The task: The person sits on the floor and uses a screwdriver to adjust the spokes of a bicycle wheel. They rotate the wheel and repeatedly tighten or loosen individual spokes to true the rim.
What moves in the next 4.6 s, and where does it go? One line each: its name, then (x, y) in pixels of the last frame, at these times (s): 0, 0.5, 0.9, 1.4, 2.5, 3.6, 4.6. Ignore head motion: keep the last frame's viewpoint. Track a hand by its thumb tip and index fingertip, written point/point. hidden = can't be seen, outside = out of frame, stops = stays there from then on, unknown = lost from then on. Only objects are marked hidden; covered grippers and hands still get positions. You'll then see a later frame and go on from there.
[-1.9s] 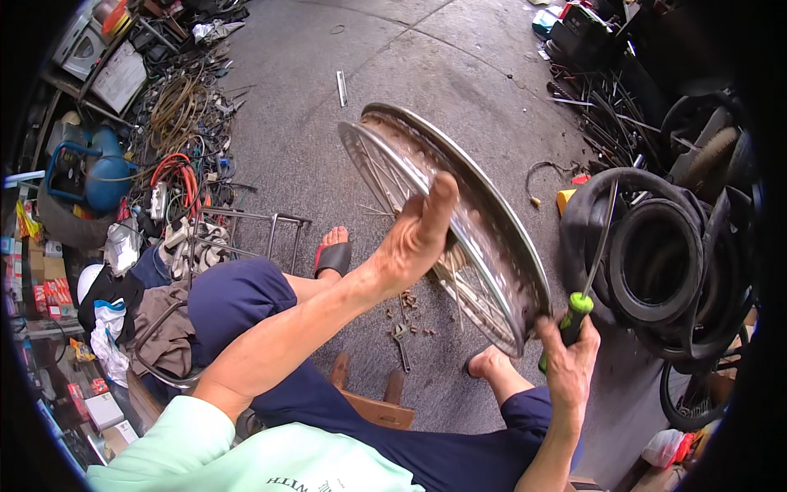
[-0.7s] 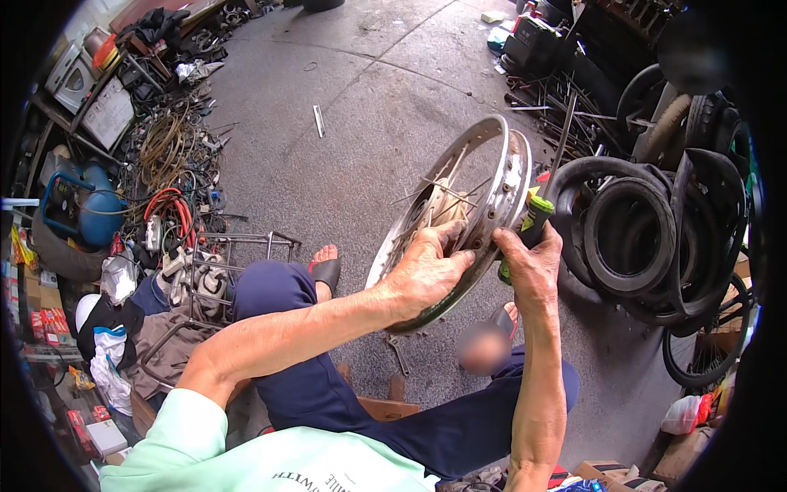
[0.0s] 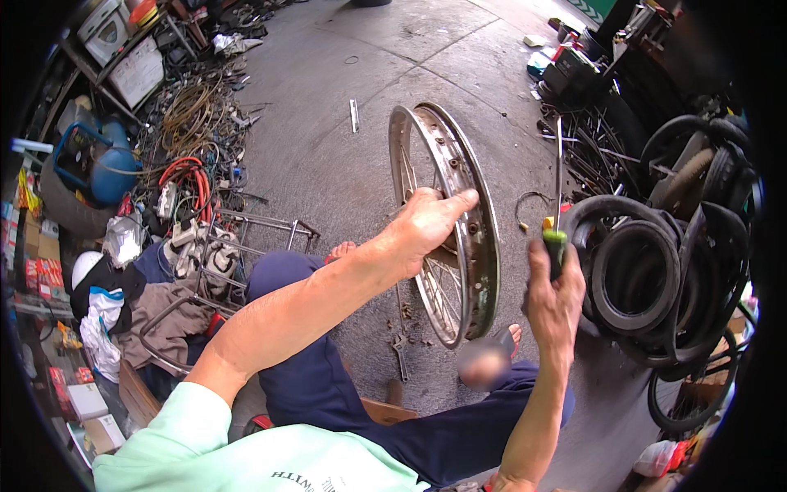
green and black screwdriver: (555, 234) (572, 334) (558, 352) (555, 349) (564, 345) (579, 315) (582, 325)
left hand: (477, 192)/(478, 217) (494, 227)/(496, 227) (499, 240)/(502, 239) (501, 243)/(504, 241) (507, 218)/(506, 232) (515, 227)/(509, 247) (516, 234)/(509, 258)
right hand: (531, 245)/(539, 253) (581, 368)/(600, 357) (562, 387)/(586, 377) (562, 384)/(584, 375) (575, 380)/(609, 363) (611, 353)/(651, 332) (617, 367)/(647, 341)

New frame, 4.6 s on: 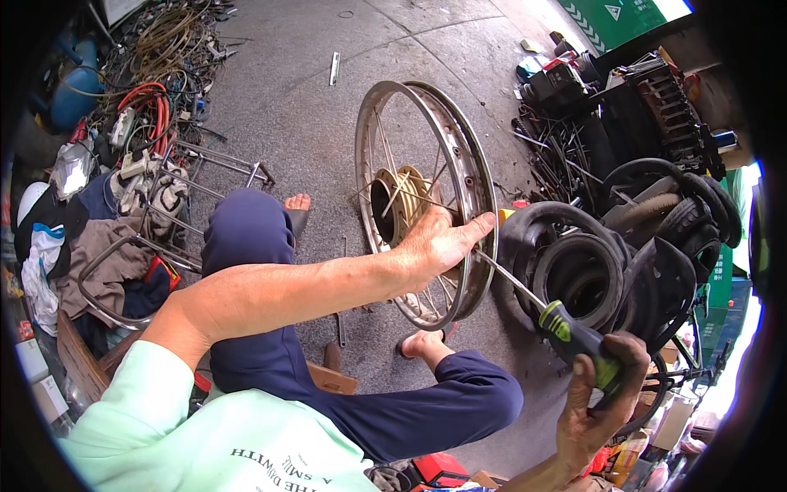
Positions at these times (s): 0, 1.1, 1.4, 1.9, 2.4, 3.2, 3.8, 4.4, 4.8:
metal spoked wheel: (425, 205) (424, 204) (422, 204) (422, 202) (430, 199) (439, 185) (429, 182) stops
green and black screwdriver: (551, 315) (552, 313) (544, 313) (553, 299) (568, 275) (581, 239) (578, 235) (578, 233) (578, 241)
left hand: (494, 218)/(477, 239) (491, 219)/(480, 236) (486, 219)/(475, 231) (488, 211)/(480, 228) (476, 190)/(471, 204) (474, 167)/(473, 177) (465, 166)/(465, 179) (468, 169)/(468, 182) (471, 174)/(471, 186)
right hand: (581, 358)/(607, 339) (589, 352)/(621, 333) (576, 362)/(614, 336) (593, 331)/(629, 309) (607, 275)/(634, 273) (606, 253)/(626, 249) (605, 256)/(626, 245) (597, 256)/(636, 240) (598, 266)/(633, 245)

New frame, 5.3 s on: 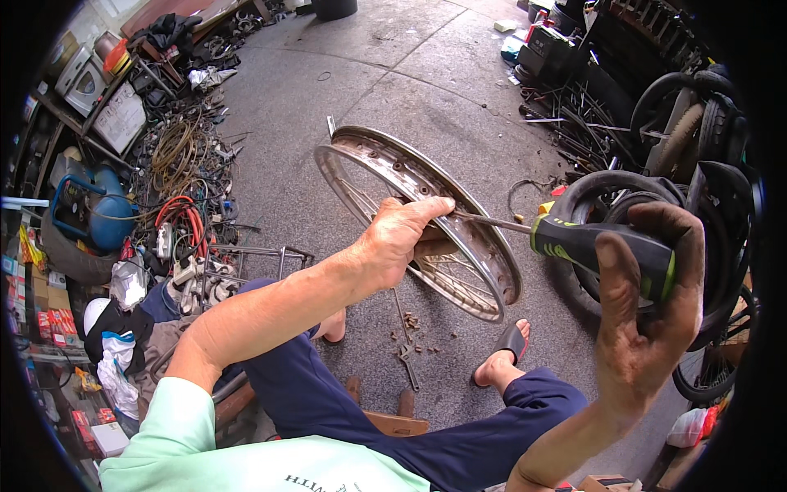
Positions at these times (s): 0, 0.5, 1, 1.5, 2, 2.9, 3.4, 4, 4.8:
metal spoked wheel: (418, 224) (417, 215) (450, 237) (439, 230) (426, 226) (426, 229) (421, 257) (413, 247) (414, 253)
green and black screwdriver: (553, 236) (574, 248) (643, 272) (600, 251) (545, 240) (567, 235) (568, 285) (577, 237) (579, 248)
left hand: (453, 200)/(458, 209) (435, 203)/(441, 205) (441, 206)/(449, 207) (442, 211)/(451, 213) (472, 204)/(480, 237) (441, 221)/(468, 186) (417, 272)/(456, 237) (430, 245)/(446, 204) (434, 236)/(442, 203)
right hand: (598, 252)/(636, 220) (501, 280)/(555, 237) (606, 252)/(576, 256) (602, 137)/(584, 197) (696, 185)/(636, 124) (713, 177)/(649, 186) (727, 259)/(679, 276) (714, 195)/(687, 227) (622, 235)/(651, 201)

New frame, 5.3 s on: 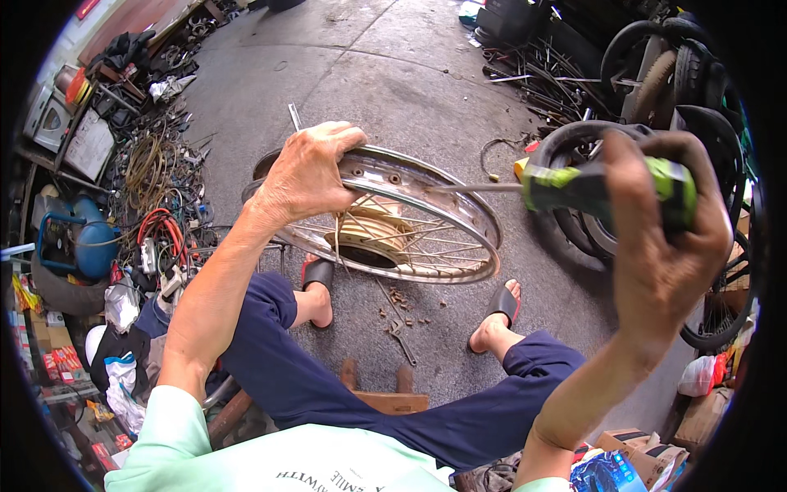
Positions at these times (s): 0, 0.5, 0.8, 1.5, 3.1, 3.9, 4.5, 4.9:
metal spoked wheel: (375, 215) (370, 222) (364, 223) (370, 240) (394, 206) (345, 223) stops
green and black screwdriver: (551, 188) (560, 204) (527, 198) (517, 216) (609, 228) (528, 220) (526, 213) (520, 212)
left hand: (359, 183)/(358, 148) (379, 217)/(402, 153) (385, 219)/(398, 163) (385, 253)/(416, 205) (390, 166)/(386, 128) (317, 186)/(321, 156) (317, 185)/(319, 156) (318, 192)/(316, 159)
right hand: (606, 147)/(628, 155) (664, 174)/(668, 163) (614, 155)/(635, 167) (608, 190)/(638, 121) (661, 189)/(659, 204) (621, 173)/(612, 172) (606, 167)/(606, 165) (566, 191)/(593, 168)

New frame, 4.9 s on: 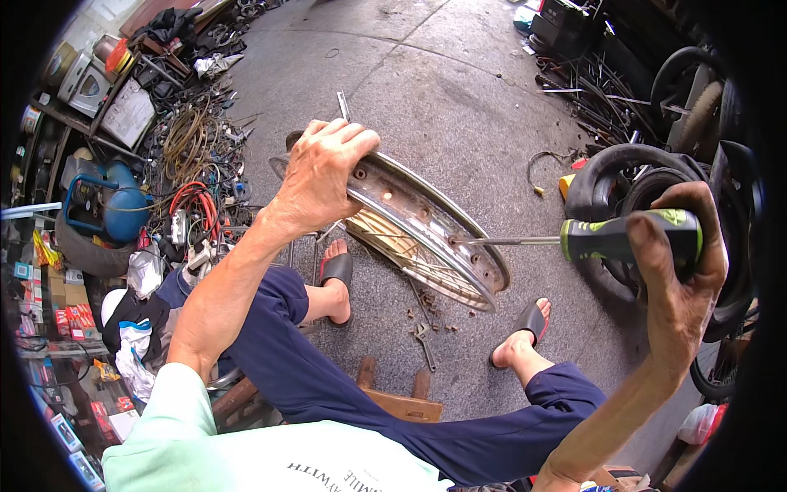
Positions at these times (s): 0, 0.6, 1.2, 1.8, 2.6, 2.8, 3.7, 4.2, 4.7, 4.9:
metal spoked wheel: (393, 221) (386, 219) (354, 228) (380, 229) (395, 225) (386, 223) (373, 210) (372, 215) stops
green and black screwdriver: (578, 240) (572, 248) (534, 243) (594, 288) (581, 262) (580, 249) (591, 228) (585, 227) (490, 235) (504, 240)
left hand: (366, 187)/(369, 152) (367, 193)/(362, 154) (354, 210)/(350, 183) (356, 193)/(347, 156) (354, 180)/(345, 149) (347, 182)/(345, 145) (355, 153)/(350, 121) (359, 174)/(362, 132) (350, 189)/(319, 198) (360, 179)/(352, 165)
right hand: (628, 226)/(652, 203) (725, 228)/(688, 234) (690, 174)/(652, 206) (727, 260)/(698, 276) (706, 234)/(679, 251) (691, 202)/(661, 195) (649, 228)/(657, 216) (571, 224)/(576, 206) (464, 236)/(487, 240) (479, 239)/(498, 243)

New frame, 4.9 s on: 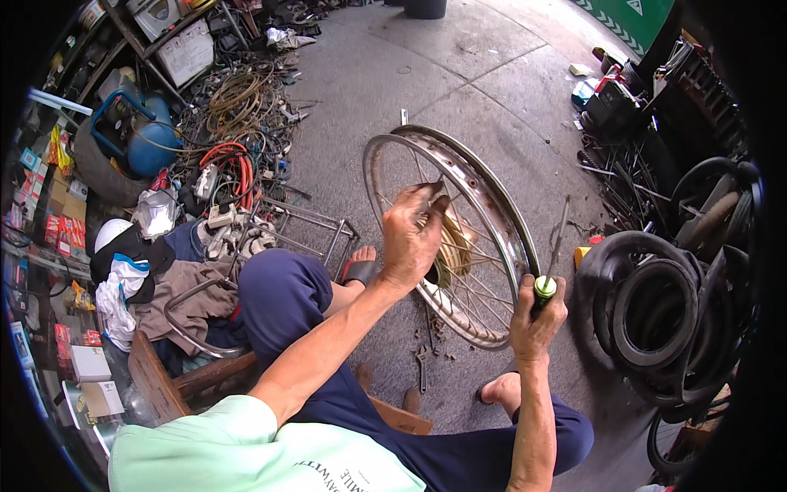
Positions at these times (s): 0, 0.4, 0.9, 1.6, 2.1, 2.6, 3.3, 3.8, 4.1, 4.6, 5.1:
metal spoked wheel: (451, 236) (450, 239) (441, 243) (440, 246) (433, 249) (444, 249) (454, 257) (462, 259) (462, 258) (464, 258) (475, 260)
green and black screwdriver: (545, 284) (548, 301) (539, 301) (543, 307) (548, 298) (567, 293) (547, 305) (564, 317) (563, 314) (571, 309) (586, 295)
left hand: (447, 201)/(443, 186) (469, 219)/(474, 208) (445, 223)/(450, 209) (452, 234)/(453, 221) (418, 257)/(420, 247) (393, 255)/(391, 248) (406, 251)/(406, 254) (425, 247)/(424, 237) (456, 246)/(453, 241) (420, 247)/(413, 245) (501, 245)/(515, 192)
right hand: (526, 279)/(539, 286) (530, 296)/(541, 298) (521, 297)/(533, 297) (527, 301)/(536, 303) (532, 294)/(542, 293) (552, 291)/(562, 289) (519, 296)/(547, 294) (529, 302)/(561, 305) (529, 299)/(560, 302) (545, 288)/(564, 298) (566, 279)/(577, 304)

